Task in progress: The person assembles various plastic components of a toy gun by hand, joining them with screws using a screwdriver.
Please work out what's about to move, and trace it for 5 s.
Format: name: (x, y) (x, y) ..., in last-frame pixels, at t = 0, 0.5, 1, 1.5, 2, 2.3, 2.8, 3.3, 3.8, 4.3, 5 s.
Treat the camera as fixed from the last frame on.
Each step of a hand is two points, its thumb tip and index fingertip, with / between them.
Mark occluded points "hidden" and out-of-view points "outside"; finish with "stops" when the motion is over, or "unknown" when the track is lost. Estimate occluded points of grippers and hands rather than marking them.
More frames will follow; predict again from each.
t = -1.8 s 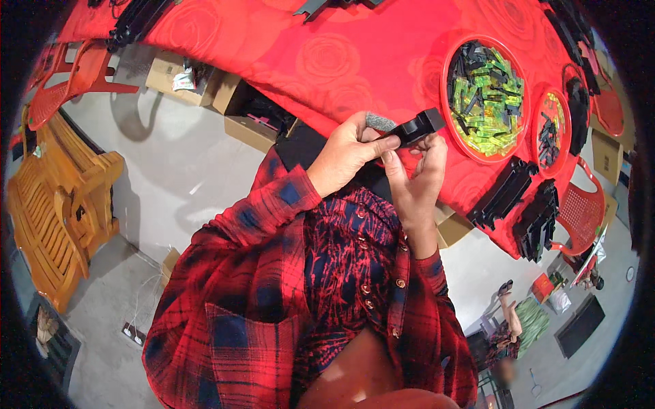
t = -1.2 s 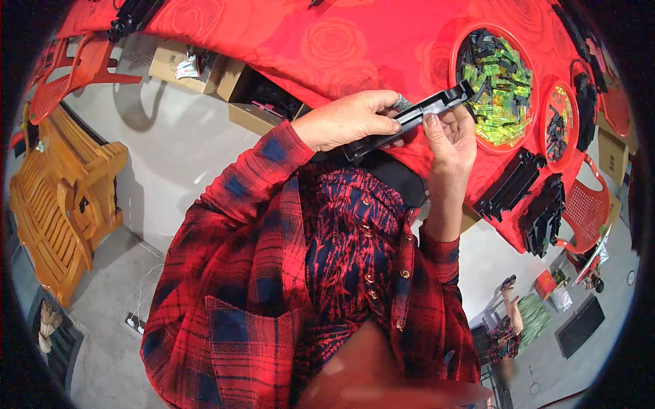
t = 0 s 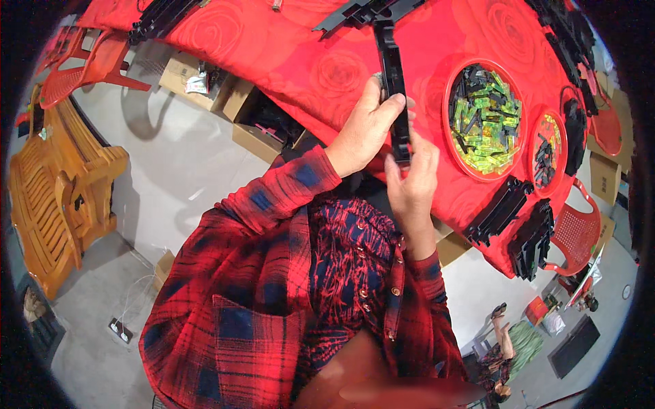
long black plastic housing: (395, 90) (409, 113) (409, 129) (414, 142) (416, 143) (415, 145) (411, 147) (415, 150) (415, 146) (396, 154) (382, 140)
left hand: (400, 96)/(403, 88) (407, 118)/(410, 111) (416, 132)/(406, 117) (418, 146)/(416, 129) (411, 147)/(406, 146) (409, 147)/(403, 145) (410, 146)/(401, 141) (416, 151)/(406, 143) (405, 148)/(400, 145) (405, 145)/(407, 152) (383, 159)/(389, 129)
right hand: (389, 155)/(412, 130) (464, 117)/(482, 92) (467, 117)/(465, 94) (465, 130)/(469, 110) (477, 127)/(474, 106) (475, 129)/(472, 109) (459, 131)/(467, 114) (463, 141)/(471, 124) (468, 140)/(470, 123) (456, 131)/(452, 119) (440, 124)/(435, 115)

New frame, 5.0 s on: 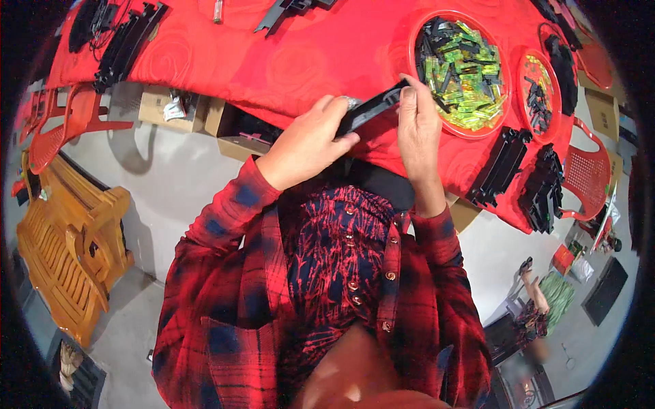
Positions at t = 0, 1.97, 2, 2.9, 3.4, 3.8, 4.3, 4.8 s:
long black plastic housing: (353, 121) (364, 107) stops
left hand: (358, 140)/(357, 107) (358, 109)/(361, 98) stops
right hand: (411, 89)/(405, 81) (404, 114)/(406, 106) (402, 116)/(404, 108) (393, 124)/(399, 113) (390, 122)/(395, 112) (393, 122)/(399, 112) (394, 119)/(402, 109) (395, 116)/(402, 108)

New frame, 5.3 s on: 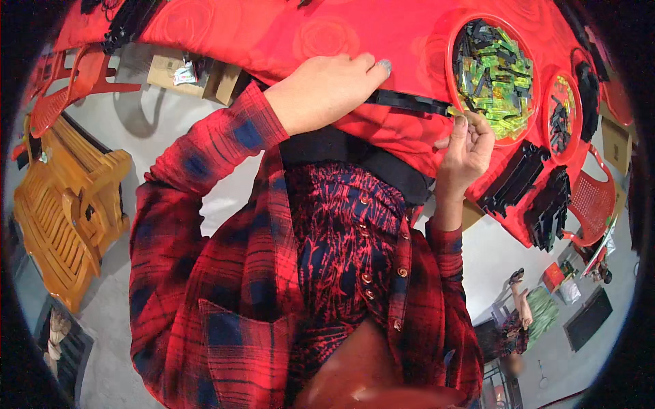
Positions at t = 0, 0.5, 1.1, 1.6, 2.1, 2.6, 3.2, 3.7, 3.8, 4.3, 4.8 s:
long black plastic housing: (389, 98) (388, 106) (371, 113) (392, 97) (383, 94) stops
small yellow-green strip: (456, 113) (460, 120) (470, 118) (427, 103) (415, 98) (414, 97) (413, 97) (411, 93) (409, 92) (410, 92) (447, 89)
left hand: (358, 85)/(380, 66) (383, 123)/(403, 115) (371, 120)/(385, 111) (377, 108)/(380, 76) (369, 106)/(361, 82) stops
right hand: (459, 119)/(468, 114) (465, 125)/(469, 120) (477, 124)/(480, 119) (431, 103)/(434, 99) (412, 101)/(419, 98) (410, 101)/(418, 96) (410, 99)/(416, 96) (413, 92)/(419, 90) (411, 91)/(418, 90) (410, 92)/(418, 90) (453, 91)/(457, 86)

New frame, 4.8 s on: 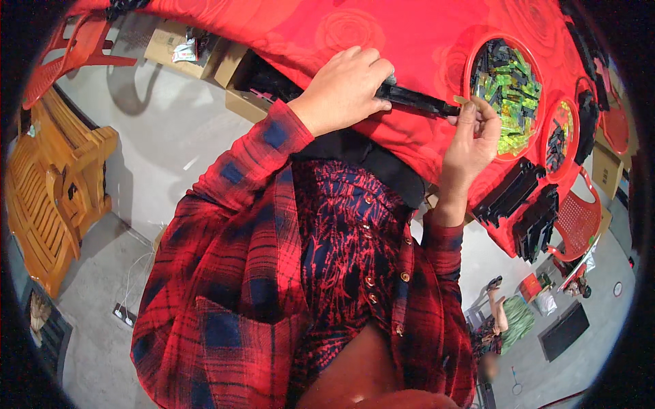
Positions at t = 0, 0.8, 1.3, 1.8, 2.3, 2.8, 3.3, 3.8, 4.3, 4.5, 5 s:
long black plastic housing: (396, 95) (400, 114) (392, 102) (395, 104) (391, 102) (391, 103) (391, 103) (394, 100) (400, 113) (410, 134) (409, 132)
small yellow-green strip: (463, 101) (468, 118) (469, 124) (429, 114) (416, 117) (414, 117) (416, 116) hidden hidden hidden hidden
left hand: (386, 105)/(381, 79) (383, 112)/(381, 95) (388, 110)/(403, 100) (379, 110)/(394, 86) (378, 107)/(388, 88) (379, 109)/(383, 90) (381, 110)/(386, 91) (378, 110)/(385, 87) (391, 127)/(403, 97) (403, 140)/(418, 118) (411, 137)/(411, 129)
right hand: (469, 105)/(472, 101) (478, 124)/(477, 119) (478, 128)/(479, 123) (427, 116)/(437, 113) (410, 120)/(419, 113) (409, 119)/(418, 117) (414, 118)/(419, 115) (494, 101)/(502, 98) (475, 111)/(470, 101) (484, 110)/(473, 97) (477, 106)/(471, 93)

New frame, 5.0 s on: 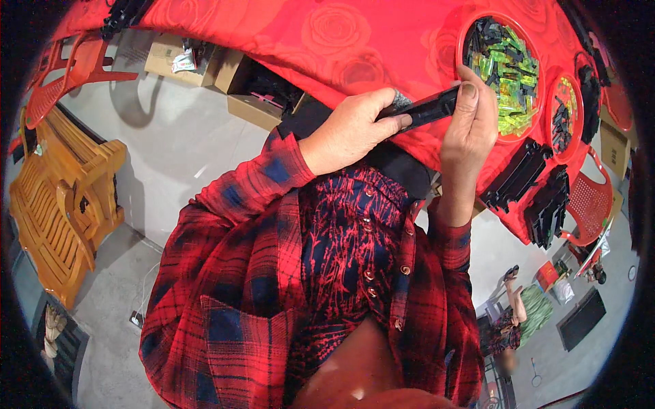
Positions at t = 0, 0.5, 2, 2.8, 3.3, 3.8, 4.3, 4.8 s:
long black plastic housing: (403, 119) (400, 121) (392, 127) (393, 101) (395, 97) (395, 101) stops
left hand: (407, 123)/(407, 116) (403, 122)/(399, 115) (402, 95)/(414, 119) (393, 81)/(404, 89) (394, 79)/(403, 84) stops
right hand: (468, 84)/(462, 72) (460, 93)/(458, 87) (456, 83)/(447, 79) (396, 125)/(415, 89) (391, 120)/(409, 83) (388, 119)/(408, 84) stops

